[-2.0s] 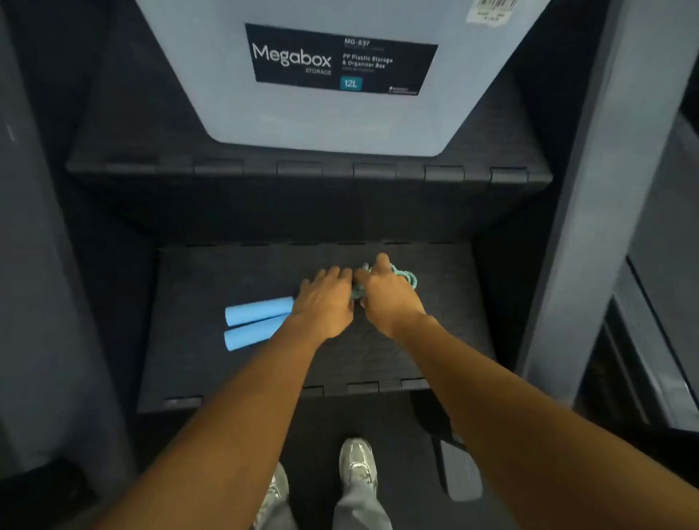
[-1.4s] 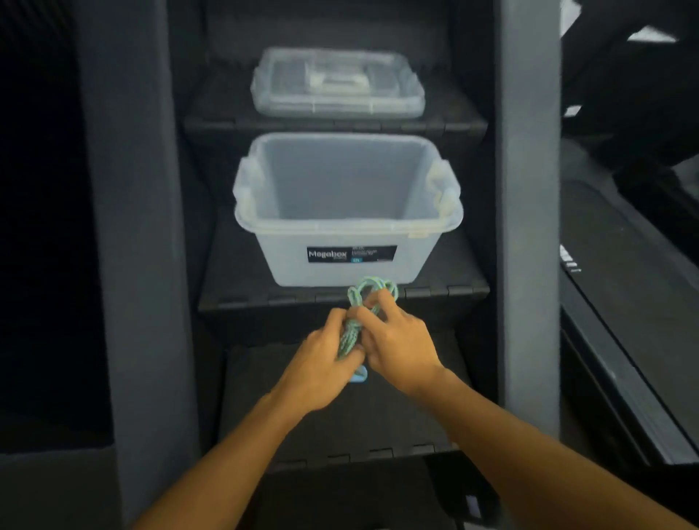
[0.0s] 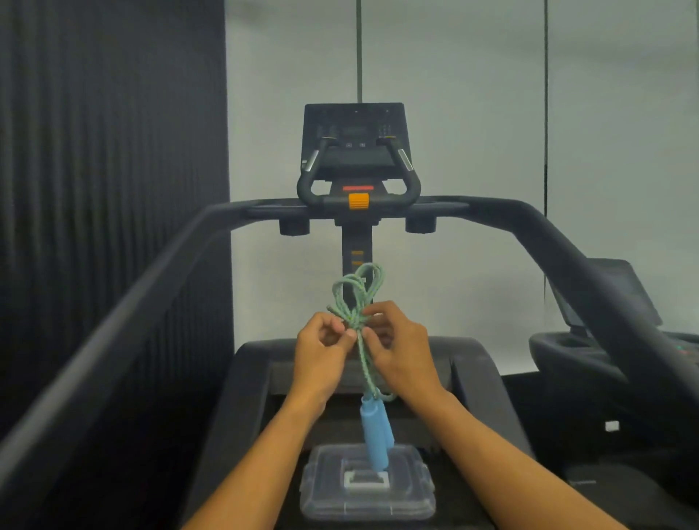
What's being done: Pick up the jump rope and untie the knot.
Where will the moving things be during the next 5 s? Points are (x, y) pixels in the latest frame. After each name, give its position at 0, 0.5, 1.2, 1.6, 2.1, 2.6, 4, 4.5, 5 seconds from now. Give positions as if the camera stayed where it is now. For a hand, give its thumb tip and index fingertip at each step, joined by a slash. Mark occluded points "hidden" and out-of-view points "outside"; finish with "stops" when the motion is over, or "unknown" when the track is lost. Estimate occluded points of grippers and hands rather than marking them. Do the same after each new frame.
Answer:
green jump rope with blue handles: (364, 355) (350, 361) (354, 366) (350, 360) (367, 360) (357, 356) (354, 368) (339, 358) (344, 357)
left hand: (350, 335)/(342, 334) (345, 330)/(340, 314) (342, 321)/(342, 305) (347, 320)/(349, 313) (356, 318)/(332, 299) (354, 314)/(345, 291) (344, 315)/(350, 313) (333, 306)/(336, 306) (331, 300)/(331, 305)
right hand: (366, 329)/(364, 315) (348, 328)/(346, 318) (357, 319)/(351, 316) (361, 316)/(363, 304) (366, 314)/(367, 302) (372, 300)/(358, 289) (359, 306)/(365, 307) (347, 305)/(350, 303) (342, 295)/(343, 287)

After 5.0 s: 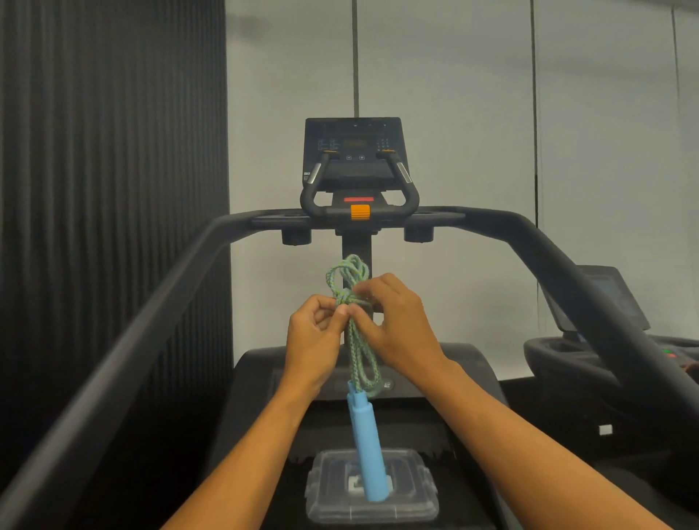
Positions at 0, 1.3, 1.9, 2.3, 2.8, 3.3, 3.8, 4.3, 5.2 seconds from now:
green jump rope with blue handles: (357, 361) (347, 351) (335, 349) (342, 352) (353, 340) (342, 347) (337, 349) (342, 348) (342, 353)
left hand: (344, 308)/(343, 313) (336, 308)/(333, 303) (332, 303)/(329, 301) (333, 319)/(344, 295) (333, 294)/(323, 290) (343, 290)/(348, 288) (337, 292)/(343, 289) (343, 294)/(350, 289) (345, 296)/(346, 296)
right hand: (355, 303)/(355, 296) (368, 298)/(359, 296) (351, 298)/(340, 287) (351, 289)/(344, 304) (365, 292)/(348, 288) (356, 296)/(347, 300) (367, 309)/(363, 308) (366, 298)/(369, 290) (349, 294)/(344, 288)

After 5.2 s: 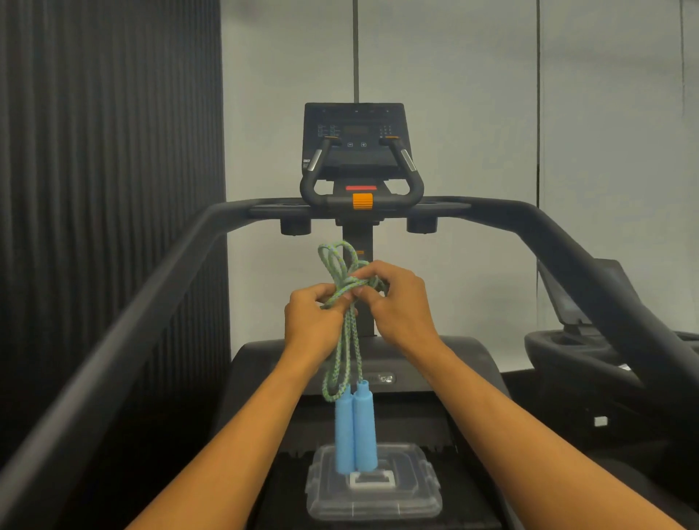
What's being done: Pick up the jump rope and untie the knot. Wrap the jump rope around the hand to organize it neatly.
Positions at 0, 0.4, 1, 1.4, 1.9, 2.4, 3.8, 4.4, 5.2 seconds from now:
green jump rope with blue handles: (348, 350) (338, 353) (344, 360) (346, 354) (350, 351) (346, 352) (329, 351) (332, 319) (338, 333)
left hand: (352, 288)/(352, 289) (344, 291)/(346, 296) (352, 302)/(353, 309) (350, 298)/(344, 294) (344, 292)/(346, 294) (348, 276)/(358, 299) (332, 286)/(343, 299) (329, 256)/(345, 267) (326, 304)/(324, 326)
right hand: (357, 287)/(351, 280) (348, 278)/(357, 287) (332, 245)/(323, 206) (392, 277)/(384, 264) (345, 277)/(351, 291) (345, 276)/(356, 291) (382, 285)/(371, 291) (325, 374)/(328, 365) (333, 277)/(324, 285)

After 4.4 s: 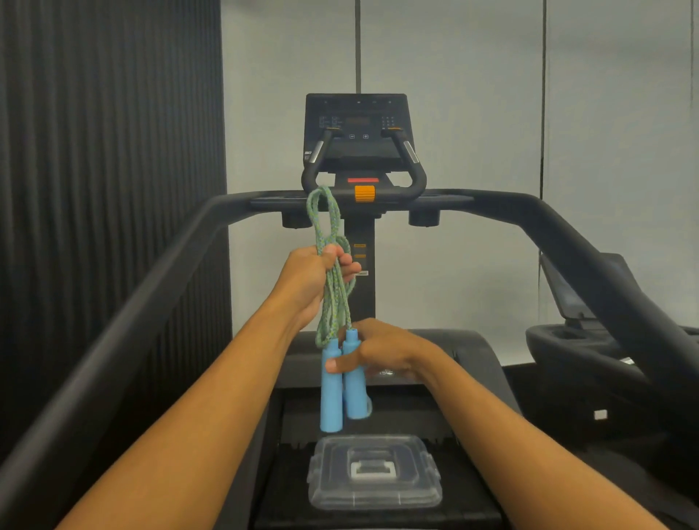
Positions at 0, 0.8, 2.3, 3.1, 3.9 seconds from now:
green jump rope with blue handles: (334, 311) (340, 325) (340, 363) (341, 379) (334, 371)
left hand: (331, 248)/(347, 259) (328, 296)/(326, 318) (335, 292)/(356, 287) (335, 271)/(355, 282) (337, 258)/(362, 270)
right hand: (326, 366)/(330, 357) (335, 269)/(326, 277) (328, 299)/(328, 289) (358, 310)/(354, 319) (347, 277)/(330, 276)

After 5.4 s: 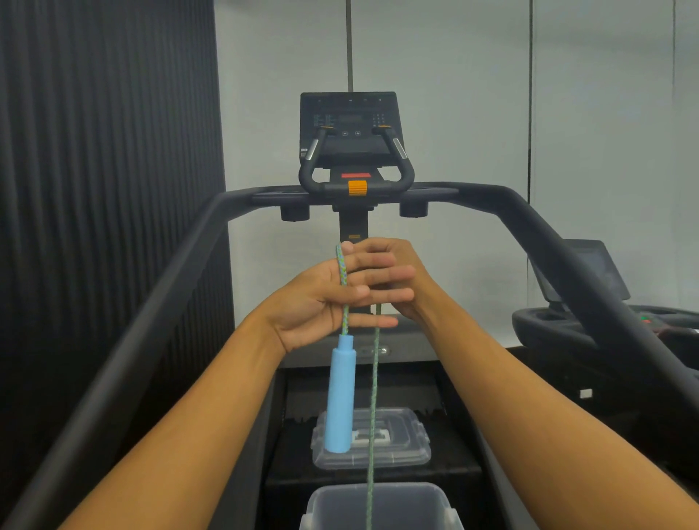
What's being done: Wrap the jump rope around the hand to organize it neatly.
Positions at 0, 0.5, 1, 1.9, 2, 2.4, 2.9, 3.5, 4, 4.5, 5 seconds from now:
green jump rope with blue handles: (345, 344) (349, 348) (338, 317) (334, 352) (338, 354) (342, 351) (341, 348) (340, 323) (323, 326) (330, 356) (330, 359)
left hand: (373, 290)/(396, 264) (371, 316)/(406, 279) (350, 294)/(381, 240) (351, 350)/(385, 295) (353, 354)/(389, 296) (359, 347)/(396, 293) (367, 343)/(404, 281) (363, 322)/(403, 244) (345, 326)/(375, 257) (352, 357)/(385, 304) (355, 356)/(391, 302)

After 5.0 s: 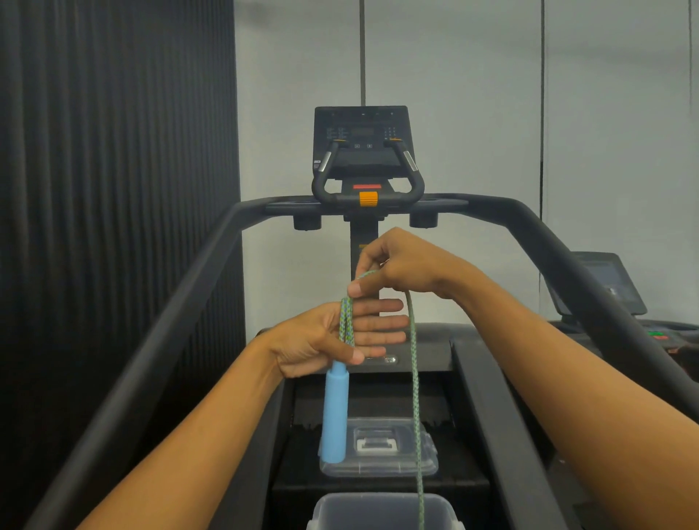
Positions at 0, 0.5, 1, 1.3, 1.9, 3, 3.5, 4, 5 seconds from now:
green jump rope with blue handles: (340, 364) (347, 348) (350, 342) (340, 332) (336, 350) (342, 348) (342, 330) (340, 339) (342, 348)
left hand: (364, 362)/(399, 311) (373, 345)/(408, 299) (373, 341)/(405, 267) (359, 330)/(386, 258) (353, 355)/(390, 302) (371, 340)/(410, 305) (360, 325)/(394, 277) (338, 262)/(393, 300) (322, 250)/(404, 316)
right hand: (350, 286)/(362, 286) (363, 268)/(364, 277) (356, 311)/(335, 302) (347, 335)/(340, 355) (373, 303)/(388, 314) (361, 295)/(354, 303) (355, 339)/(359, 354) (355, 332)/(370, 340) (344, 280)/(368, 274)

